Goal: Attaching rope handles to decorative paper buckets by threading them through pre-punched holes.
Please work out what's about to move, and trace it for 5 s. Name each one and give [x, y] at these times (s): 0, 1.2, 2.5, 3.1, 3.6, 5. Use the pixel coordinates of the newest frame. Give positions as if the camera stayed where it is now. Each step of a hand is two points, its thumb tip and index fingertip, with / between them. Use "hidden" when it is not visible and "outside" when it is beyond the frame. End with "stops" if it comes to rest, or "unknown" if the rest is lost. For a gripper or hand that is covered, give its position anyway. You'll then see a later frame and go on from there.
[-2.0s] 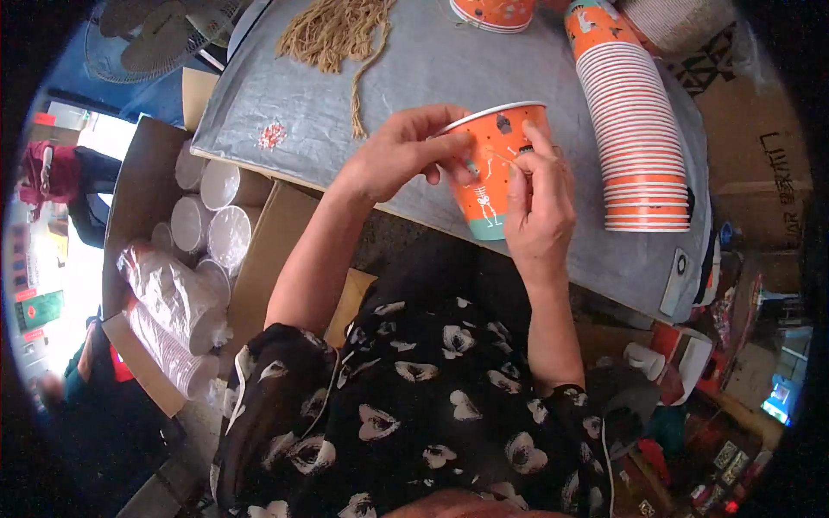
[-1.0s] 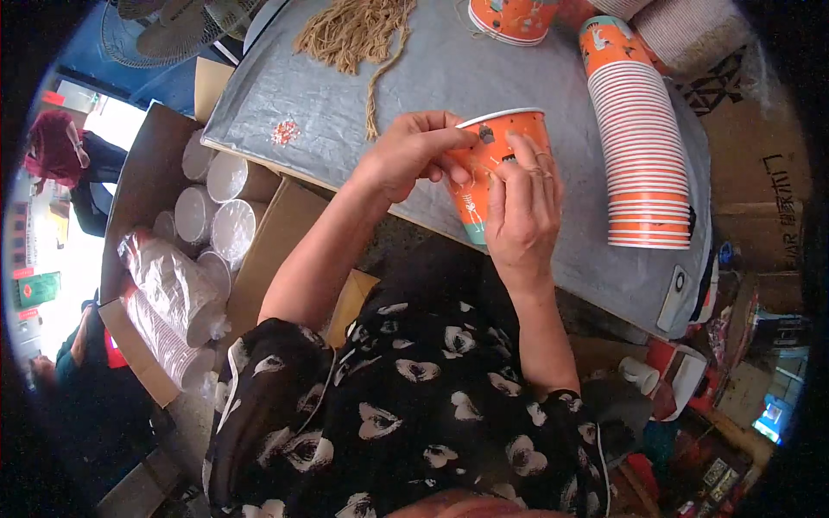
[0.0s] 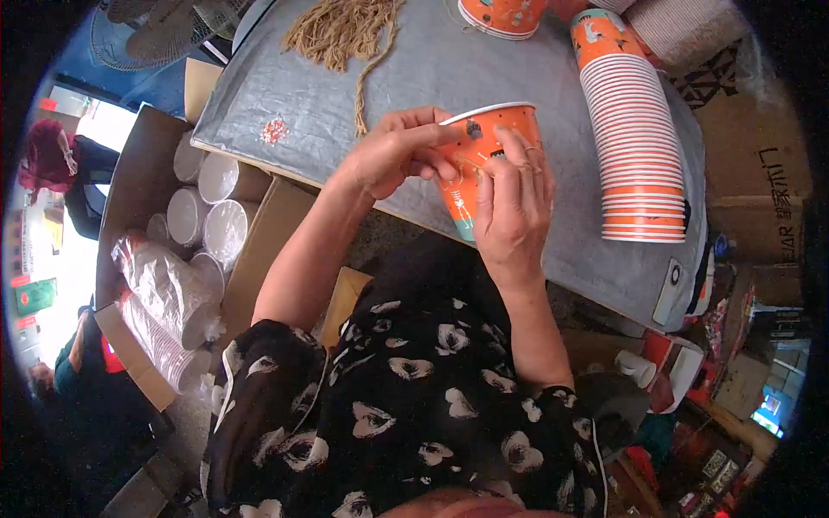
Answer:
orange Halloween paper bucket: [490, 164] [487, 164] [513, 103] [514, 102] [507, 109] [515, 148]
strand of jute twine: hidden hidden [548, 193] [528, 210] [557, 216] [528, 272]
left hand: [452, 131]/[461, 133] [274, 108]/[278, 106] [480, 152]/[489, 130] [510, 201]/[501, 201] [480, 163]/[484, 153] [477, 218]/[497, 207]
right hand: [485, 171]/[493, 161] [505, 162]/[515, 158] [558, 204]/[555, 200] [533, 211]/[535, 208] [580, 161]/[572, 168] [516, 195]/[519, 203]

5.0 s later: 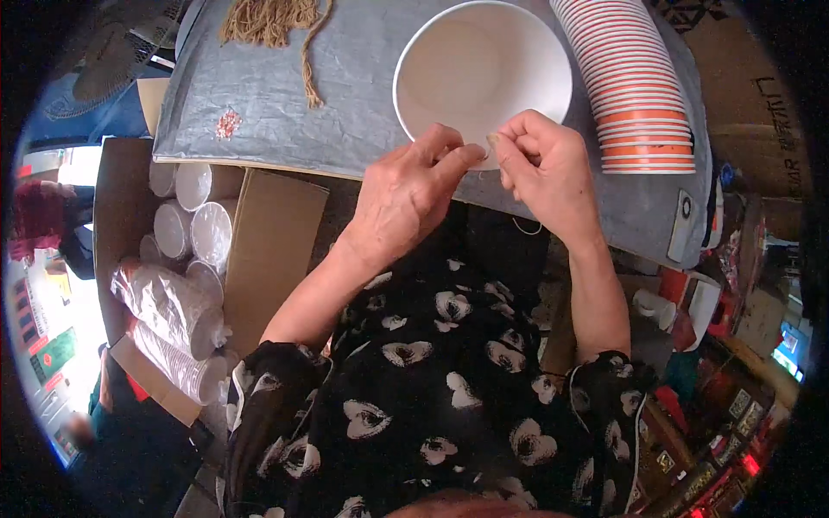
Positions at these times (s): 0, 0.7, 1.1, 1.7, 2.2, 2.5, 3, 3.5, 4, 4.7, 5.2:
orange Halloween paper bucket: [482, 83] [448, 58] [463, 66] [448, 54] [420, 22] [429, 22] stops
strand of jute twine: [522, 223] [528, 235] [523, 234] [504, 86] [491, 130] [494, 147] [487, 152] [473, 145] [526, 102] [534, 85] [516, 92]
left hand: [454, 170]/[474, 154] [456, 103]/[462, 93] [473, 97]/[478, 92] [482, 111]/[486, 88] [437, 103]/[450, 67] [479, 149]/[488, 137] [471, 151]/[485, 139] [457, 111]/[463, 109] [522, 87]/[515, 110] [515, 79]/[509, 95] [490, 97]/[488, 100]
right hand: [494, 137]/[499, 146] [499, 115]/[504, 94] [488, 103]/[505, 81] [499, 104]/[514, 96] [514, 148]/[503, 147] [517, 151]/[496, 153] [493, 160]/[488, 159] [489, 165]/[497, 160] [554, 102]/[543, 103] [563, 78]/[550, 93] [543, 75]/[529, 86]

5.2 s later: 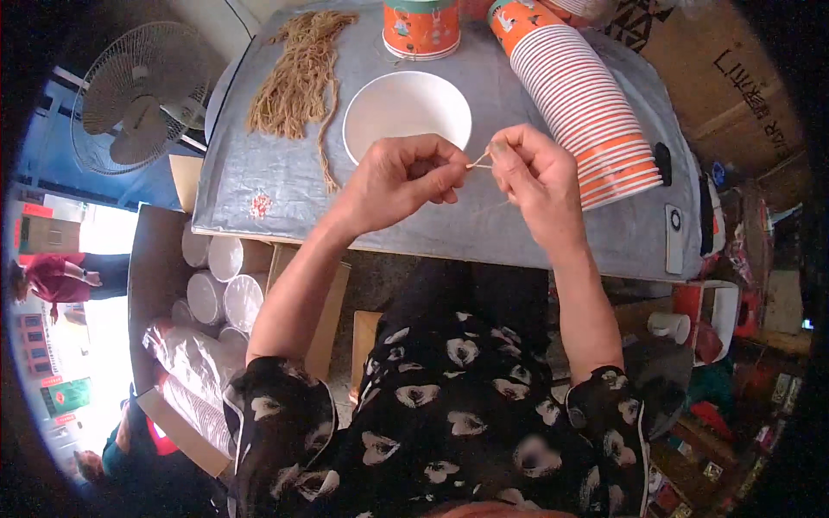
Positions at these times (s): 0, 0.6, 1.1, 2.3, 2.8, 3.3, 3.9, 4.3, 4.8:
strand of jute twine: [479, 162] [466, 170] [465, 161] [457, 172] [458, 178] [446, 181] [454, 188] [455, 185] [462, 176]
left hand: [461, 170]/[462, 172] [456, 181]/[455, 167] [446, 170]/[443, 164] [449, 180]/[450, 174] [444, 181]/[445, 178] [441, 182]/[439, 178] [440, 186]/[436, 183] [445, 186]/[441, 183] [450, 184]/[453, 173]
right hand: [495, 145]/[489, 155] [472, 153]/[469, 164] [482, 154]/[473, 151] [464, 174]/[461, 178] [472, 161]/[460, 170] [457, 181]/[449, 179] [461, 183]/[455, 187] [462, 179]/[458, 182] [469, 168]/[466, 172]

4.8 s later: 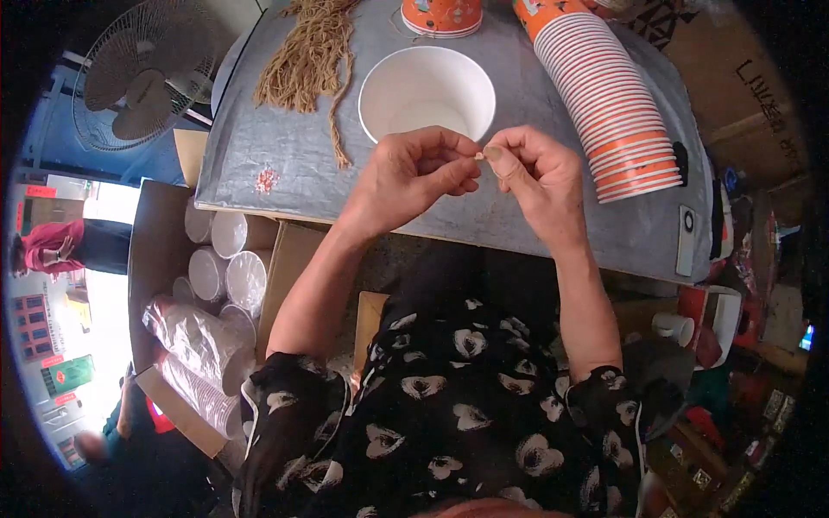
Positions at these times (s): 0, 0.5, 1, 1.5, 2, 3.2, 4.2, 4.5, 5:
orange Halloween paper bucket: [427, 100] [427, 100] [427, 100] [427, 100] [427, 100] [427, 100] [446, 106] [444, 102] [452, 100]
strand of jute twine: [484, 157] [501, 152] [522, 161] [566, 157] [534, 183] [467, 182] [566, 141] [562, 113] [470, 46]
left hand: [473, 164]/[475, 154] [487, 162]/[488, 150] [467, 164]/[466, 153] [438, 166]/[434, 142] [539, 245]/[542, 228] [458, 222]/[458, 216] [444, 185]/[450, 138] [425, 161]/[415, 141] [430, 150]/[422, 139]
right hand: [493, 148]/[489, 153] [506, 142]/[505, 144] [576, 172]/[571, 177] [634, 167]/[619, 165] [589, 181]/[573, 182] [473, 215]/[463, 208] [609, 162]/[609, 161] [649, 135]/[643, 129] [480, 40]/[476, 42]

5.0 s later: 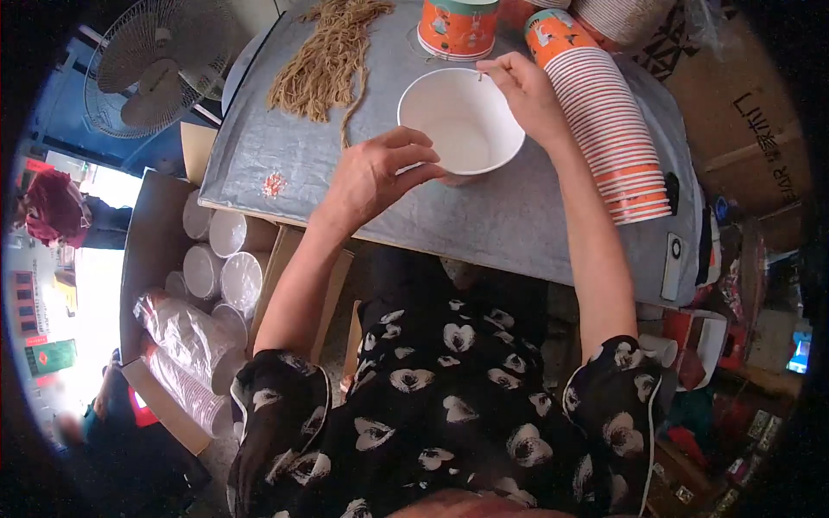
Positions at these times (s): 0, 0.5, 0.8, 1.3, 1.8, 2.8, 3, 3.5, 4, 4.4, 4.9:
orange Halloween paper bucket: [461, 126] [457, 133] [464, 160] [475, 177] [475, 176] [456, 147] [450, 146] [453, 140] stops
strand of jute twine: [482, 74] [485, 73] [508, 125] [525, 165] [523, 164] [487, 126] [488, 130] [489, 127] [473, 125] [443, 165] [455, 139]
left hand: [437, 172]/[431, 160] [429, 186]/[430, 170] [436, 230]/[443, 217] [441, 245]/[446, 232] [440, 245]/[447, 231] [448, 208]/[466, 196] [447, 209]/[464, 198] [465, 203]/[463, 197] [450, 168]/[456, 166] [441, 136]/[456, 135] [459, 165]/[472, 168]
right hand: [492, 69]/[487, 70] [545, 29]/[535, 35] [476, 180]/[487, 180] [484, 219]/[494, 218] [483, 221]/[491, 218] [491, 212]/[477, 211] [465, 209]/[451, 209] [493, 206]/[499, 199] [491, 188]/[494, 185] [490, 187]/[490, 184] [478, 160]/[488, 155]

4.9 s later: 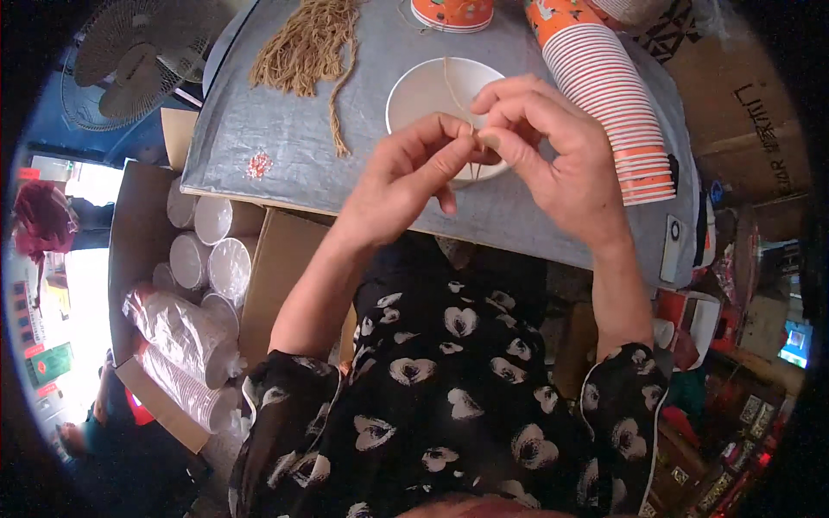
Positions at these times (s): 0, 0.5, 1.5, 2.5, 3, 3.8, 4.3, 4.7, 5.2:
strand of jute twine: [464, 110] [480, 110] [468, 117] [463, 111] [459, 123] [460, 131] [467, 139] stops
left hand: [468, 139]/[481, 142] [462, 116]/[476, 127] [452, 131]/[455, 122] [441, 127]/[437, 117] [445, 130]/[446, 125] [452, 138]/[451, 135] [456, 144]/[457, 140] stops
right hand: [491, 133]/[502, 129] [493, 107]/[499, 110] [467, 94]/[462, 100] [487, 102]/[477, 103] [463, 145]/[466, 129] [469, 138]/[466, 140] [476, 134]/[471, 139] [475, 138]/[469, 142] [474, 144]/[475, 148]

